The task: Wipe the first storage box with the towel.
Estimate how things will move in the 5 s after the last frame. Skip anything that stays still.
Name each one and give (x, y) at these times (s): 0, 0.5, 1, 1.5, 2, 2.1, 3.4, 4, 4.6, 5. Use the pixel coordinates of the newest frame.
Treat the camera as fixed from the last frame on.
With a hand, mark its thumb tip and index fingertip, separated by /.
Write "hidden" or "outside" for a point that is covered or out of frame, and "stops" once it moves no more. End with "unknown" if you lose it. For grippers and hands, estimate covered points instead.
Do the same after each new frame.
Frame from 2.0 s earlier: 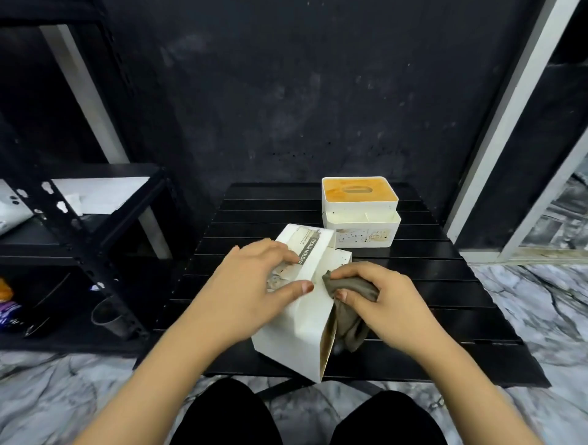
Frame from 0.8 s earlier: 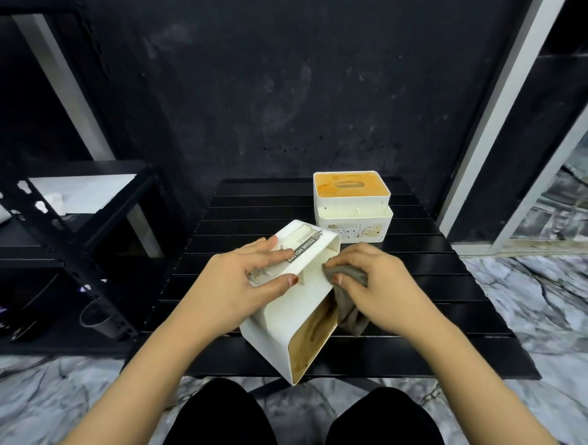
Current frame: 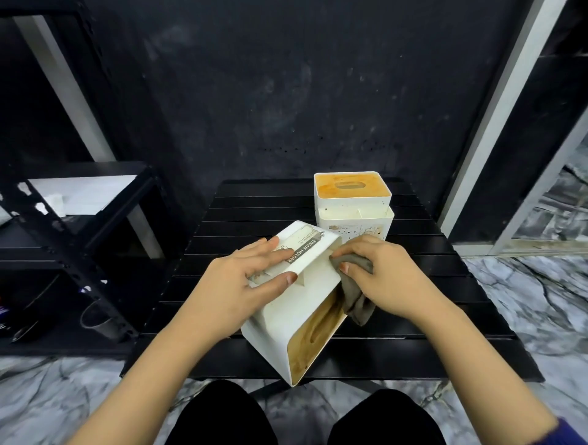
white tissue box with wooden lid: (292, 300) (289, 300) (292, 297) (281, 308) (276, 311) (276, 311) (280, 310) (278, 311) (283, 303) (283, 302)
gray-brown towel: (356, 287) (328, 315) (313, 358) (340, 329) (341, 320) (343, 321) (352, 352) (369, 340) (337, 293) (327, 281)
left hand: (296, 279)/(301, 247) (294, 273)/(301, 247) (296, 266)/(290, 239) (282, 287)/(281, 259) (292, 281)/(259, 241) (283, 276)/(252, 235) (253, 353)/(229, 329) (255, 325)/(224, 288) (280, 289)/(247, 254) (278, 292)/(241, 251)
right hand: (341, 265)/(326, 256) (319, 290)/(303, 283) (298, 337)/(277, 328) (328, 314)/(310, 299) (346, 288)/(338, 268) (346, 289)/(339, 267) (338, 344)/(326, 328) (362, 321)/(349, 302) (323, 286)/(306, 277) (315, 272)/(298, 268)

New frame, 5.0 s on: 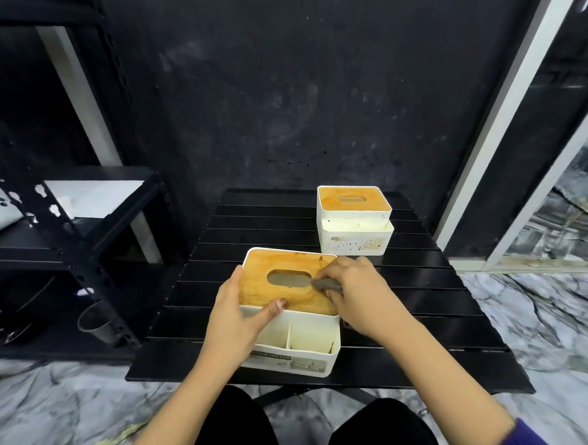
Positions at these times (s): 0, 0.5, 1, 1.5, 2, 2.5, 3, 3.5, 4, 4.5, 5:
gray-brown towel: (333, 290) (333, 308) (330, 268) (328, 283) (346, 268) (350, 319) (346, 327) (340, 317) (336, 309) (340, 294) (331, 301)
left hand: (285, 299)/(250, 258) (286, 299)/(252, 258) (286, 301)/(246, 258) (287, 302)/(246, 257) (285, 292)/(255, 250) (262, 268)/(259, 247) (297, 321)/(258, 255) (295, 320)/(261, 255) (295, 321)/(265, 256) (280, 301)/(256, 245) (320, 332)/(264, 262)
right hand: (321, 281)/(304, 277) (324, 299)/(303, 293) (325, 263)/(306, 259) (321, 277)/(303, 274) (332, 260)/(314, 254) (335, 306)/(320, 294) (327, 308)/(309, 300) (324, 304)/(301, 297) (323, 303)/(303, 298) (329, 284)/(314, 271) (320, 296)/(303, 287)

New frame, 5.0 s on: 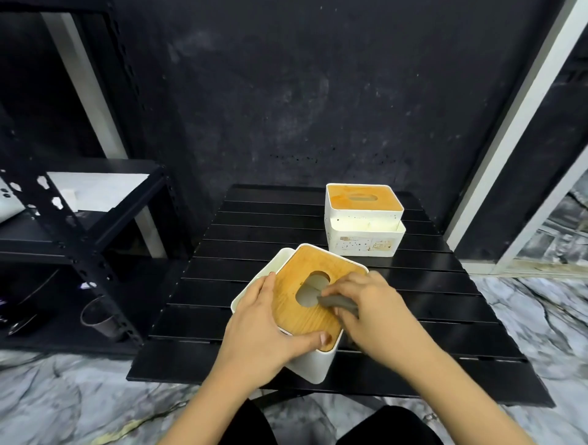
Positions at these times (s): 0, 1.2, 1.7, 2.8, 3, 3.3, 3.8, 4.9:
white tissue box with wooden lid: (303, 310) (307, 304) (310, 305) (312, 308) (311, 310) (314, 309) (314, 312) (323, 316)
gray-brown towel: (342, 306) (369, 290) (363, 340) (362, 295) (355, 319) (369, 292) (372, 333) (350, 295)
left hand: (331, 339)/(272, 262) (313, 335)/(281, 258) (304, 303)/(270, 256) (304, 304)/(274, 255) (302, 305)/(275, 255) (302, 305)/(282, 255) (286, 276)/(284, 255) (320, 329)/(287, 261)
right hand: (330, 300)/(313, 289) (357, 280)/(339, 273) (343, 324)/(325, 312) (351, 287)/(331, 282) (350, 324)/(328, 317) (358, 287)/(336, 282) (358, 321)/(338, 308) (335, 293)/(318, 285)

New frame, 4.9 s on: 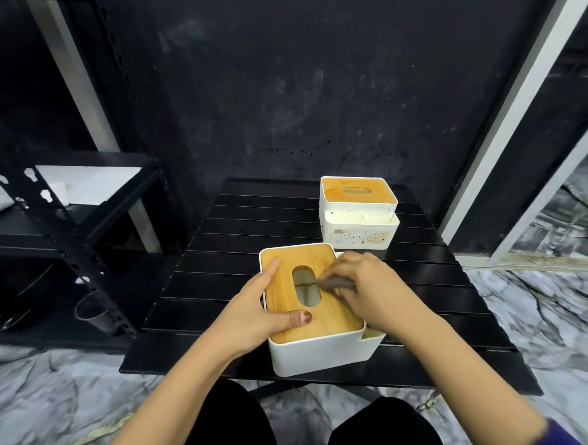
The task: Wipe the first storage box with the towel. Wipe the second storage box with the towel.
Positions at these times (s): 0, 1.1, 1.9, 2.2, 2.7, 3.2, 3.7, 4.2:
white tissue box with wooden lid: (315, 307) (302, 306) (307, 302) (309, 300) (311, 304) (311, 306) (264, 246) (256, 207)
gray-brown towel: (342, 286) (359, 290) (372, 309) (395, 316) (391, 328) (412, 332) stops
left hand: (311, 319)/(280, 253) (279, 286)/(279, 255) (281, 287)/(260, 256) (282, 284)/(264, 253) (282, 286)/(273, 254) (282, 359)/(272, 293) (231, 272)/(227, 233) (231, 219)/(226, 191)
right hand: (328, 285)/(310, 276) (339, 270)/(325, 261) (357, 287)/(338, 279) (391, 303)/(369, 294) (384, 322)/(371, 306) (355, 350)/(358, 294) (297, 270)/(299, 232) (281, 223)/(286, 193)

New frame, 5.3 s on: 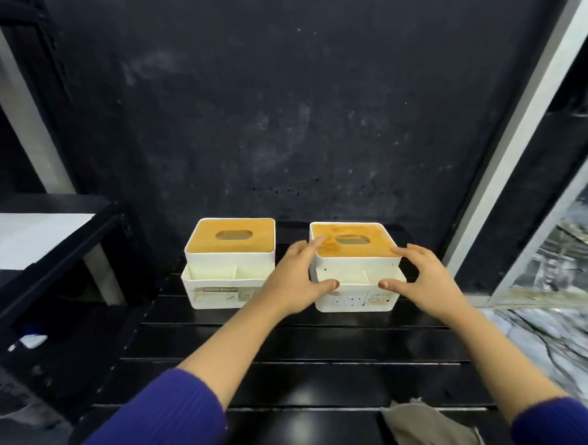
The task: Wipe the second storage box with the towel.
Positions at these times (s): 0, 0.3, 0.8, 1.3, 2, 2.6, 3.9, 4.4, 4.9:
speckled tissue box with wooden lid: (355, 266) (354, 266) (351, 297) (323, 373) (297, 419) (295, 408) (297, 411) (281, 430) (279, 438)
gray-brown towel: (427, 426) (427, 426) (427, 426) (427, 426) (427, 426) (406, 428) (409, 424) outside outside
left hand: (339, 280)/(325, 231) (341, 288)/(326, 245) (327, 326)/(319, 278) (283, 438)/(274, 365) outside/(238, 413) outside/(374, 383) outside/(325, 388) outside/(302, 417) outside/(301, 434)
right hand: (378, 285)/(389, 249) (383, 290)/(390, 253) (384, 331)/(393, 285) (368, 433)/(375, 361) outside/(363, 420) outside/(386, 417) (406, 428)/(397, 404) outside outside

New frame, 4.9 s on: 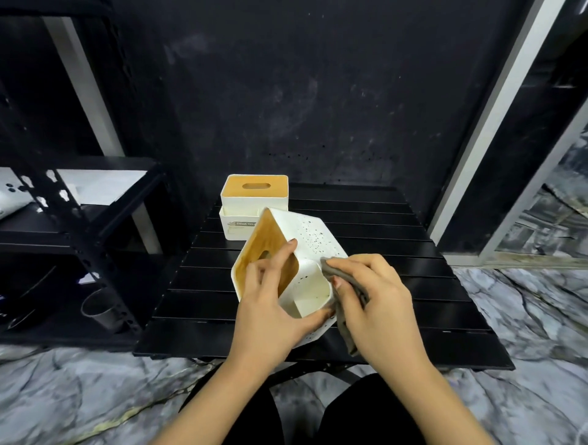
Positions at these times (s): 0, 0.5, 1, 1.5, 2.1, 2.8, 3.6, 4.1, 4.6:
speckled tissue box with wooden lid: (292, 274) (288, 275) (302, 271) (300, 280) (304, 278) (304, 281) (312, 289) (313, 291) (308, 291)
gray-brown towel: (343, 298) (353, 294) (357, 294) (353, 295) (353, 296) (352, 304) (363, 315) (353, 309) (354, 293)
left hand: (335, 313)/(304, 243) (334, 314)/(297, 240) (337, 301)/(324, 247) (325, 297)/(313, 239) (331, 296)/(324, 239) (331, 307)/(324, 248) (334, 317)/(318, 248) (340, 325)/(329, 253) (333, 324)/(318, 252)
right hand: (335, 278)/(321, 260) (348, 275)/(336, 257) (346, 276)/(332, 256) (339, 285)/(326, 264) (337, 277)/(323, 258) (335, 282)/(321, 260) (351, 312)/(338, 281) (345, 300)/(328, 273) (344, 284)/(330, 259)

